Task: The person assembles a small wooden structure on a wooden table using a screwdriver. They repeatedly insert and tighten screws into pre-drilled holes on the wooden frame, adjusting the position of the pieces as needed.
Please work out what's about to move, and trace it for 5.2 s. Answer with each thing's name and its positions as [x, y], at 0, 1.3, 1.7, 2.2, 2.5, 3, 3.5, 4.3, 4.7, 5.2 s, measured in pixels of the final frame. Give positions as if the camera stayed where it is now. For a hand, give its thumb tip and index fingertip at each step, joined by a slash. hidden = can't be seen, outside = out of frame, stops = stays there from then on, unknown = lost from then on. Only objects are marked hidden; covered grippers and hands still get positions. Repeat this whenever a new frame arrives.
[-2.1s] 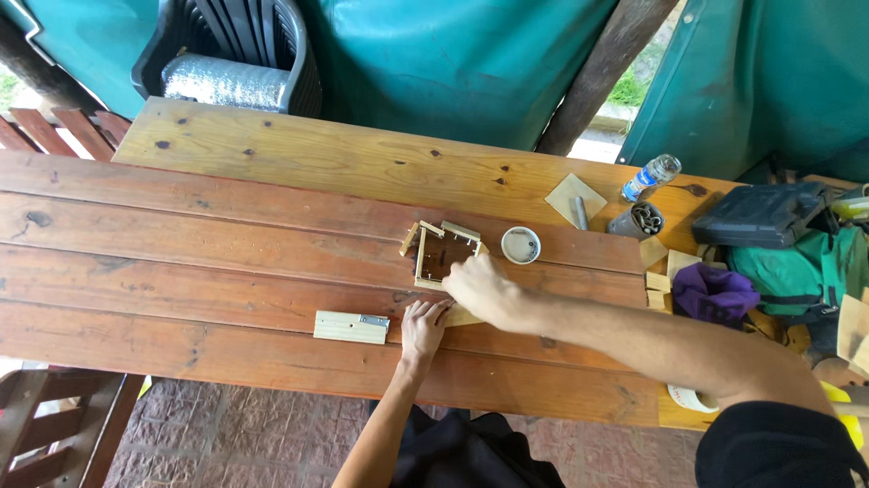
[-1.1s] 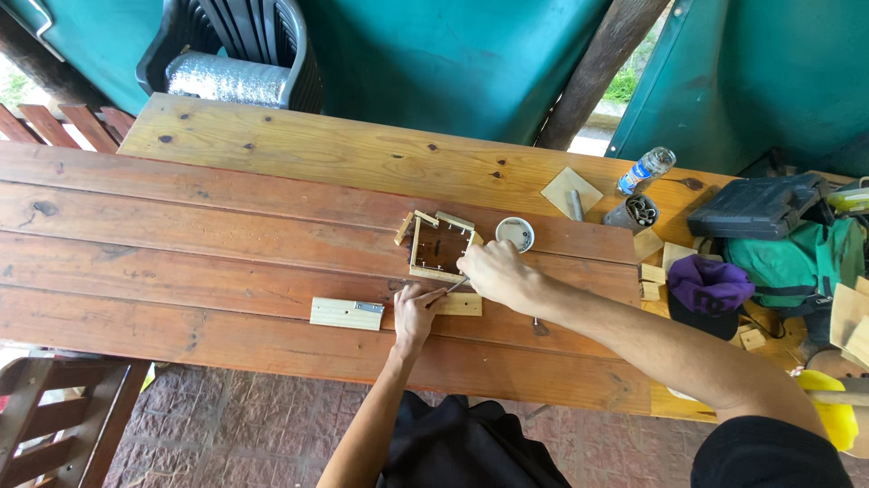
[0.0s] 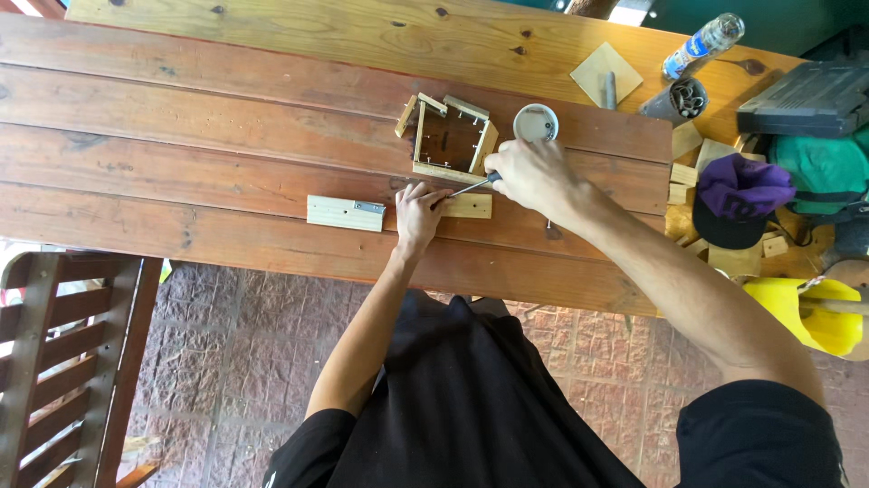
screwdriver with black and green handle: [479, 183] [464, 182] [462, 183] [454, 192] [453, 189] [452, 190] [445, 190] [451, 181] [459, 180] [454, 189]
right hand: [499, 184]/[498, 175] [486, 170]/[483, 171] [483, 170]/[482, 174] [473, 172]/[472, 173] [465, 166]/[467, 166] [461, 173]/[464, 173] [464, 172]/[467, 178] [471, 166]/[472, 180] [468, 191]/[465, 160] [473, 185]/[479, 183]

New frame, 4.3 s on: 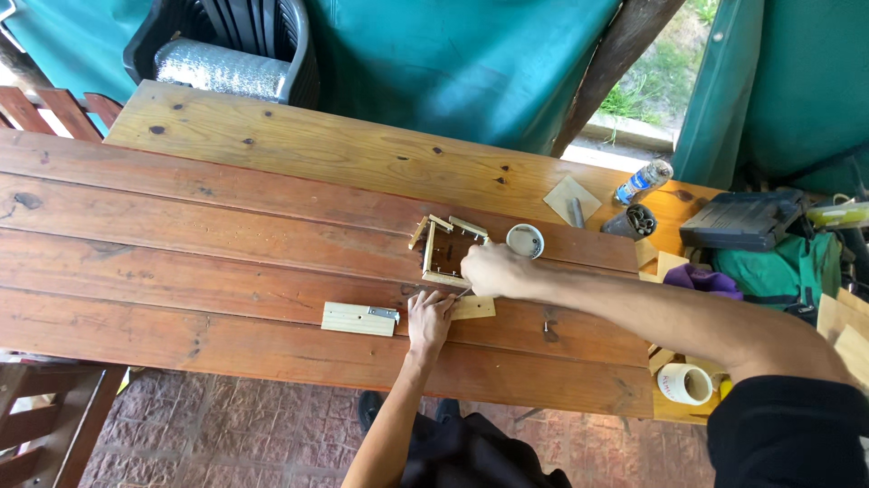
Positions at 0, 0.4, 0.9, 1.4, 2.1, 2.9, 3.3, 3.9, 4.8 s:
right hand: [482, 279]/[483, 291] [478, 301]/[474, 273] [481, 295]/[486, 293] [474, 287]/[477, 286] [471, 284]/[476, 282] [477, 283]/[476, 282] [473, 278]/[470, 257] [470, 285]/[479, 280] [466, 292]/[472, 259]

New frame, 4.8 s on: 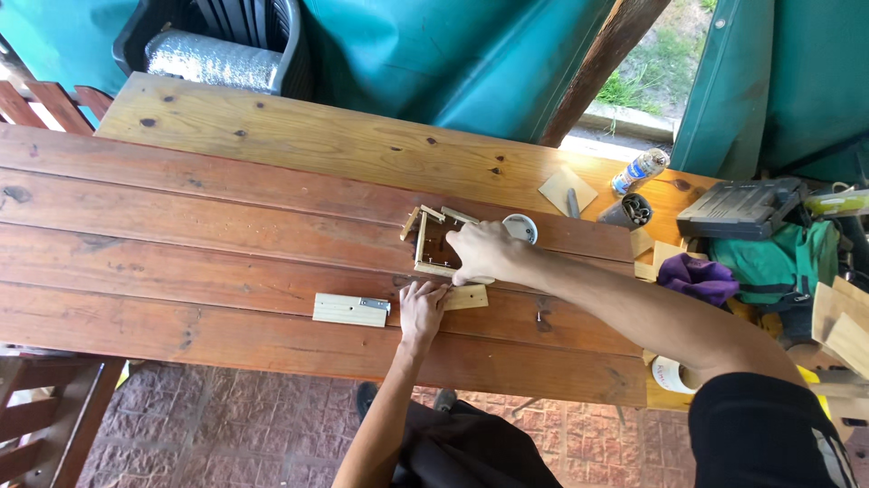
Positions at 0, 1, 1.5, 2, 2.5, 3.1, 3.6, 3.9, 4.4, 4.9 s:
screwdriver with black and green handle: [452, 282] [456, 283] [452, 287] [453, 283] [467, 276] [504, 282] [525, 313] [523, 352] [509, 354] [486, 327]
right hand: [456, 283]/[462, 250] [463, 266]/[470, 267] [467, 273]/[464, 270] [460, 270]/[465, 252] [475, 267]/[489, 264] [526, 312]/[516, 294] [509, 332]/[508, 323] [513, 349]/[499, 334] [507, 355]/[499, 339] [489, 335]/[491, 307]

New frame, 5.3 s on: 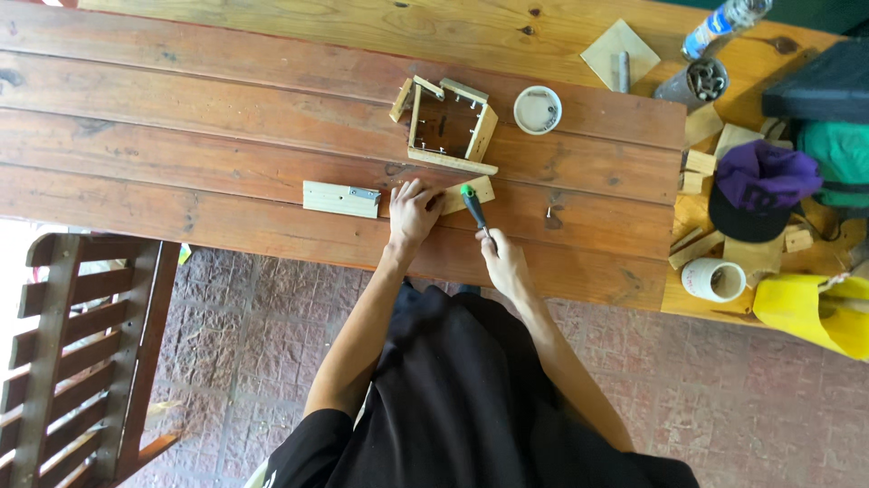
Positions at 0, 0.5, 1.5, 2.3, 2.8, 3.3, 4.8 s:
screwdriver with black and green handle: [481, 221] [476, 213] [483, 213] [465, 211] [465, 211] [460, 204] [479, 207]
right hand: [485, 239]/[476, 236] [486, 236]/[480, 251] [481, 231]/[475, 252] [472, 236]/[470, 253] [468, 232]/[468, 259] [468, 229]/[465, 259] [476, 225]/[473, 260]

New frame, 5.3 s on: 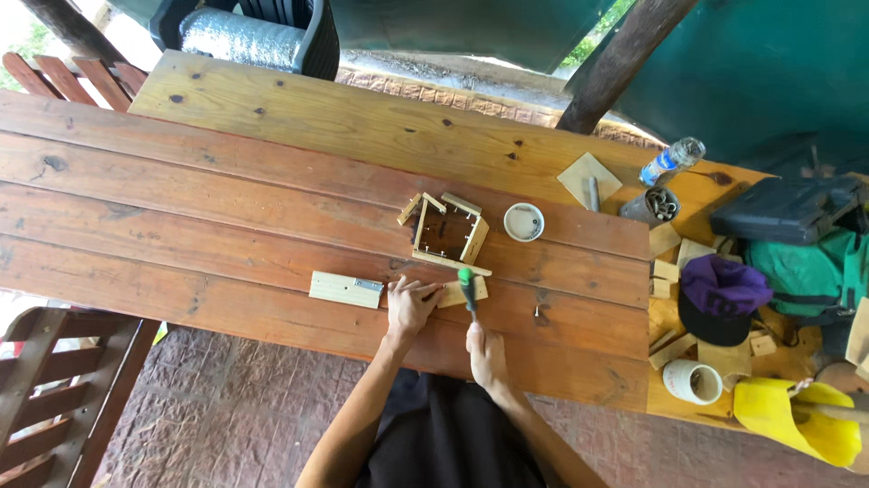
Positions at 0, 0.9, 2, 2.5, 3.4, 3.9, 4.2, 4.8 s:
screwdriver with black and green handle: [471, 302] [460, 295] [482, 303] [479, 303] [473, 291] [479, 296] [474, 287] [489, 275]
right hand: [475, 323]/[474, 351] [474, 316]/[469, 347] [476, 320]/[472, 352] [472, 317]/[473, 347] [476, 314]/[477, 344] [477, 314]/[477, 343] [474, 308]/[474, 334] [465, 276]/[475, 272]

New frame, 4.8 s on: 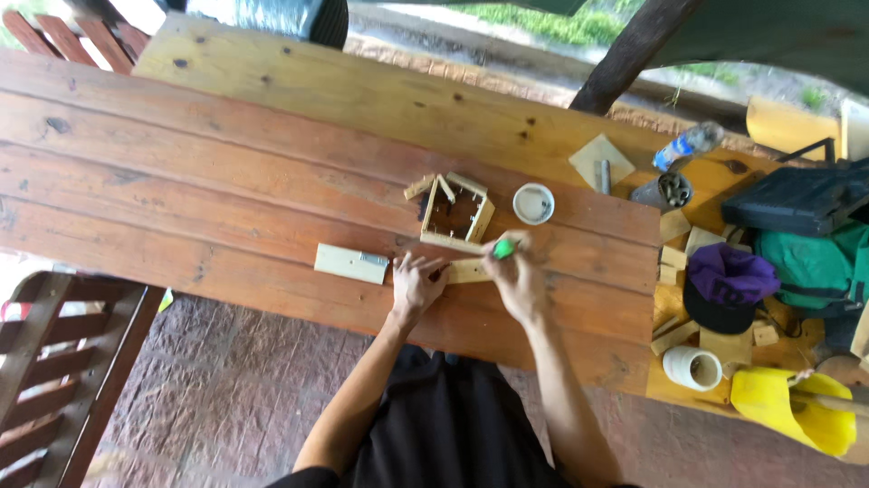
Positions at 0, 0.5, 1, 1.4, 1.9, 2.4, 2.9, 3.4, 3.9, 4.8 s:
screwdriver with black and green handle: [498, 252] [492, 262] [493, 260] [473, 253] [454, 259] [453, 261] [451, 263] [452, 260] hidden hidden
right hand: [474, 251]/[484, 249] [498, 276]/[500, 259] [500, 269]/[500, 255] [486, 254]/[485, 252] [466, 241]/[468, 240] [468, 238]/[468, 239] [460, 242]/[463, 246] [466, 244]/[468, 250] stops

